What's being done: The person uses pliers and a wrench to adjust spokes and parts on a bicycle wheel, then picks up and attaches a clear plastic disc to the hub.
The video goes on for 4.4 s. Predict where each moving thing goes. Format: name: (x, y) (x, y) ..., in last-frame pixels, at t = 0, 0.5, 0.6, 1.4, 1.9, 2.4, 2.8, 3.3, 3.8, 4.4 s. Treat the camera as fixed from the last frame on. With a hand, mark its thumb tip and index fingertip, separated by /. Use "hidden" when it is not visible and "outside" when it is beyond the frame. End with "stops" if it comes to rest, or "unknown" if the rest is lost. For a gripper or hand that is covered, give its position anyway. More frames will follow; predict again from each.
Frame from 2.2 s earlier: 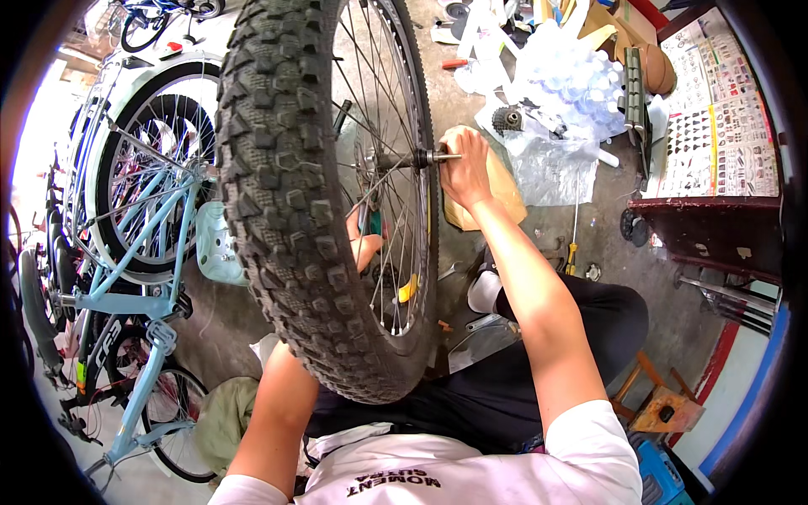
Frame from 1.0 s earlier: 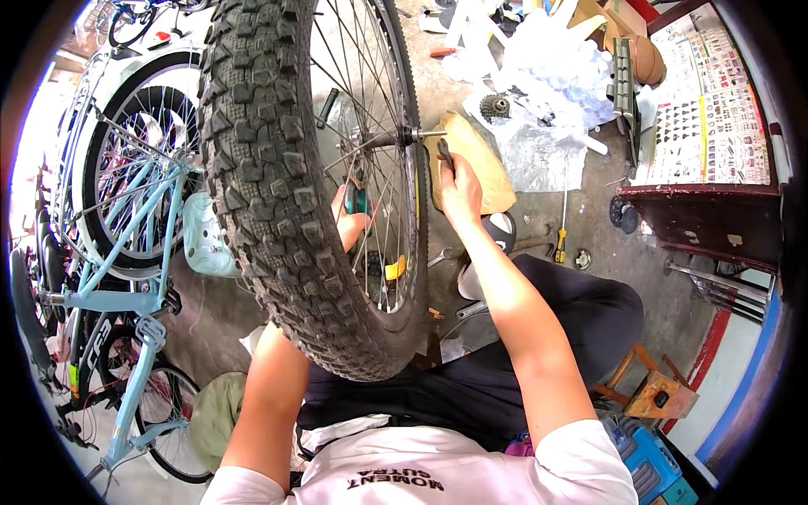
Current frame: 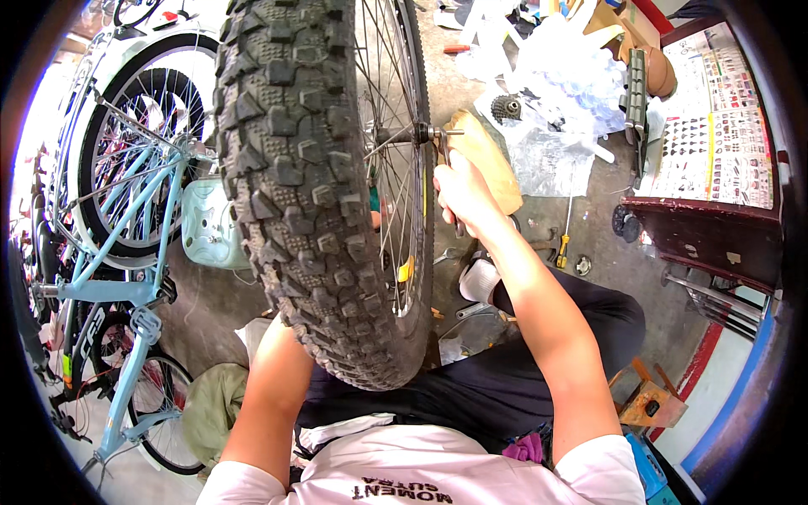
bicycle wheel with knobby tire: (347, 154) (361, 152) (366, 150) (346, 153) (336, 154) (357, 150) (339, 160) (341, 149) (350, 148) (324, 165)
dark metal wrench: (441, 164) (452, 172) (453, 184) (450, 98) (442, 171) (447, 131) (446, 130) (451, 180) (450, 160) (440, 142)
left hand: (374, 216)/(374, 190) (383, 213)/(382, 191) (382, 213)/(382, 192) (368, 224)/(370, 195) (375, 223)/(377, 193) (376, 219)/(375, 189) (367, 233)/(367, 204) (366, 221)/(363, 193) (372, 221)/(373, 191) (370, 227)/(368, 201)
right hand: (437, 172)/(439, 175) (438, 166)/(439, 165) (442, 167)/(447, 159) (453, 41)/(444, 43) (450, 171)/(436, 185) (445, 149)/(450, 134) (444, 92)/(441, 105) (450, 229)/(458, 191) (429, 212)/(440, 182) (454, 115)/(446, 128)

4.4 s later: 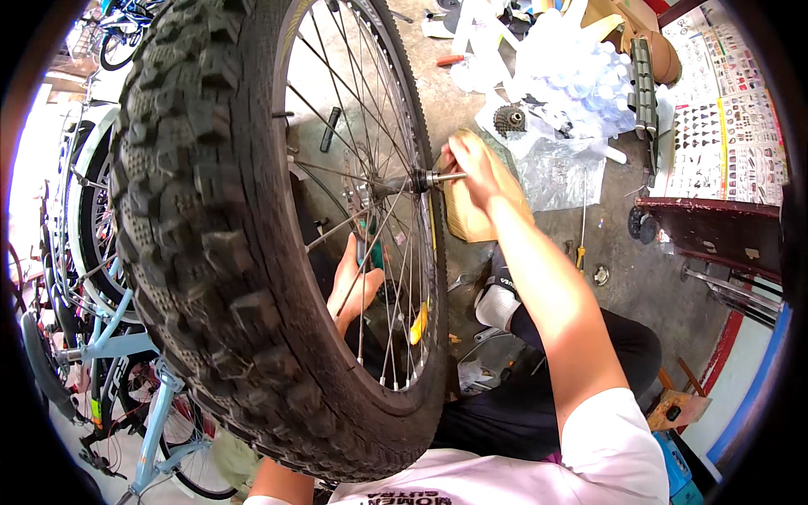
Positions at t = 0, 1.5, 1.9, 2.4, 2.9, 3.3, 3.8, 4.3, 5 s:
dark metal wrench: (441, 169) (441, 170) (438, 178) (435, 228) (433, 136) (439, 171) (448, 231) (438, 135) (449, 234)
left hand: (376, 267)/(372, 239) (377, 259)/(373, 231) (375, 265)/(373, 231) (363, 263)/(359, 238) (369, 278)/(369, 251) (378, 271)/(350, 232) (376, 267)/(375, 235) stops
right hand: (451, 138)/(445, 153) (446, 184)/(445, 176) (435, 186)/(432, 174) (427, 287)/(437, 220) (414, 84)/(414, 91) (438, 142)/(437, 147) (445, 288)/(454, 234) (425, 81)/(419, 92) (451, 294)/(462, 242)

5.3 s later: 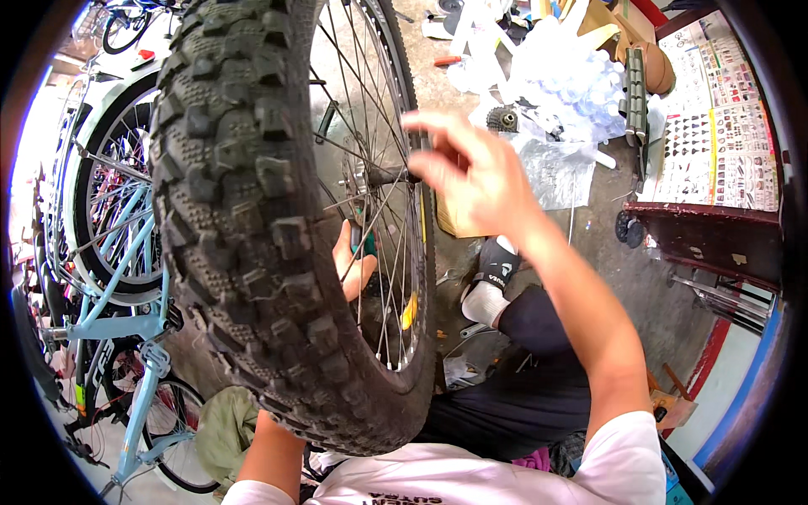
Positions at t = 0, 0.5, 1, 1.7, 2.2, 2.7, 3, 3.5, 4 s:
bicycle wheel with knobby tire: (328, 196) (308, 203) (335, 192) (313, 196) (339, 191) (328, 197) (334, 195) (346, 189) (333, 191)
dark metal wrench: (420, 151) (436, 166) (447, 221) (439, 173) (449, 207) (443, 168) (445, 206) (445, 147) (438, 174)
right hand: (417, 162)/(416, 124) (439, 153)/(431, 157) (443, 275)/(452, 232) (441, 164)/(436, 165) (437, 245)/(443, 199) (448, 152)/(439, 152) (457, 231)/(458, 222) (439, 150)/(444, 125) (440, 164)/(434, 170)

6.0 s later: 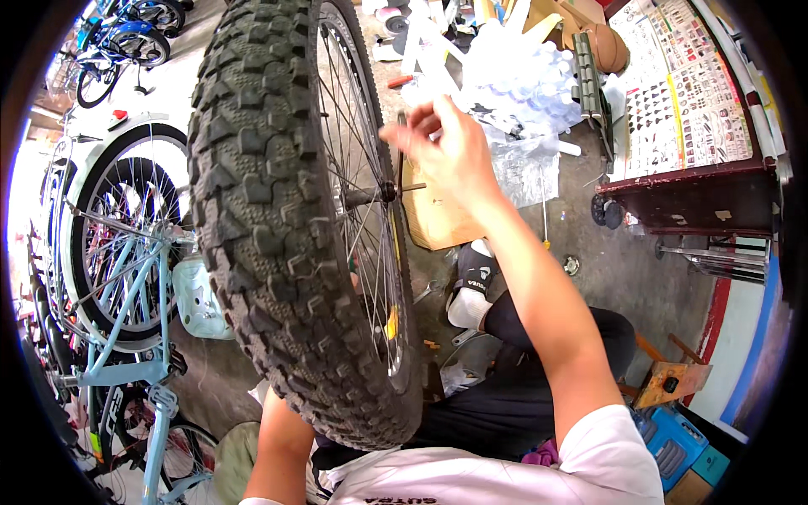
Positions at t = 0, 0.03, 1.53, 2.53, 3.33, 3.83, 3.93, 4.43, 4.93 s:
bicycle wheel with knobby tire: (322, 208) (324, 207) (314, 215) (454, 185) (451, 174) (451, 175) (441, 173) (442, 166) (408, 213)
dark metal wrench: (400, 158) (403, 149) (406, 166) (449, 201) (441, 214) (456, 221) (451, 216) (485, 162) outside
green-handled pliers: (353, 264) (353, 264) hidden (366, 230) (362, 224) (368, 218) (366, 218) (380, 216) (367, 251)
left hand: (351, 276)/(348, 245) (351, 276)/(347, 245) (351, 275)/(353, 250) (376, 266)/(359, 229) (375, 258)/(364, 223) (381, 254)/(368, 219) (383, 254)/(365, 219) (401, 243)/(382, 208) (384, 267)/(369, 262)
right hand: (386, 136)/(416, 126) (384, 118)/(412, 108) (396, 133)/(396, 134) (439, 204)/(441, 199) (432, 225)/(439, 230) (455, 245)/(463, 267) (452, 241)/(449, 253) (549, 195)/(534, 199) (651, 10)/(623, 79)

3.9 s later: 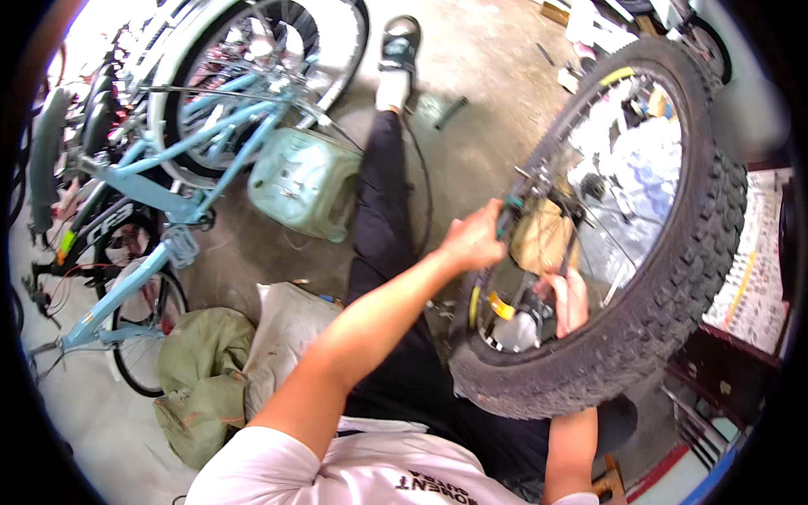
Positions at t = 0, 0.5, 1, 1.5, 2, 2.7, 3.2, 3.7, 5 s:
bicycle wheel with knobby tire: (583, 215) (588, 210) (621, 239) (625, 244) (623, 238) (622, 245) (617, 243) (615, 241) (536, 192)
dark metal wrench: (567, 252) (653, 237) hidden hidden hidden hidden hidden hidden (785, 247)
green-handled pliers: (511, 208) (527, 215) (471, 233) (464, 240) (457, 248) stops
left hand: (497, 245)/(497, 206) (517, 246)/(516, 207) (473, 255)/(459, 242) (517, 186)/(511, 174) (541, 180)/(529, 180) (547, 178)/(532, 182) (540, 175)/(525, 182) (535, 171)/(518, 188) (497, 157)/(496, 163)
right hand: (556, 272)/(546, 279) (650, 286)/(638, 282) unknown

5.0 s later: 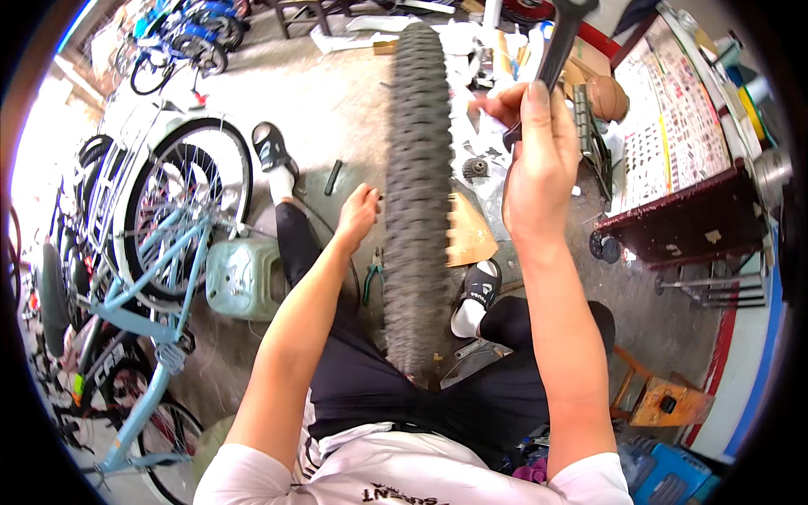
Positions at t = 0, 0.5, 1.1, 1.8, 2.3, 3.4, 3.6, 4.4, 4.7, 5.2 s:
bicycle wheel with knobby tire: (417, 202) (372, 197) (375, 197) (396, 198) (436, 208) (497, 192) (493, 191) (492, 197) (486, 200) (483, 201)
dark metal wrench: (552, 66) (474, 199) (460, 188) (458, 215) hidden (484, 223) (478, 220) (469, 221) (464, 224) (460, 226)
green-handled pliers: (374, 271) (374, 271) (374, 271) (374, 271) (374, 271) (385, 273) (381, 284) (408, 234) stops
left hand: (372, 194)/(375, 199) (354, 207)/(362, 209) (353, 213)/(363, 213) (359, 198)/(371, 197) (387, 199)/(390, 203) (393, 296)/(373, 274) (383, 277)/(387, 281) (409, 262)/(395, 227) (405, 261)/(388, 226) (406, 262)/(386, 229)
right hand: (536, 89)/(501, 97) (457, 198)/(456, 208) (442, 194)/(445, 203) (467, 238)/(470, 234) (453, 233)/(457, 235) (480, 234)/(478, 229) (476, 232)/(474, 226) (467, 233)/(472, 226) (459, 236)/(462, 225) (456, 237)/(460, 228)

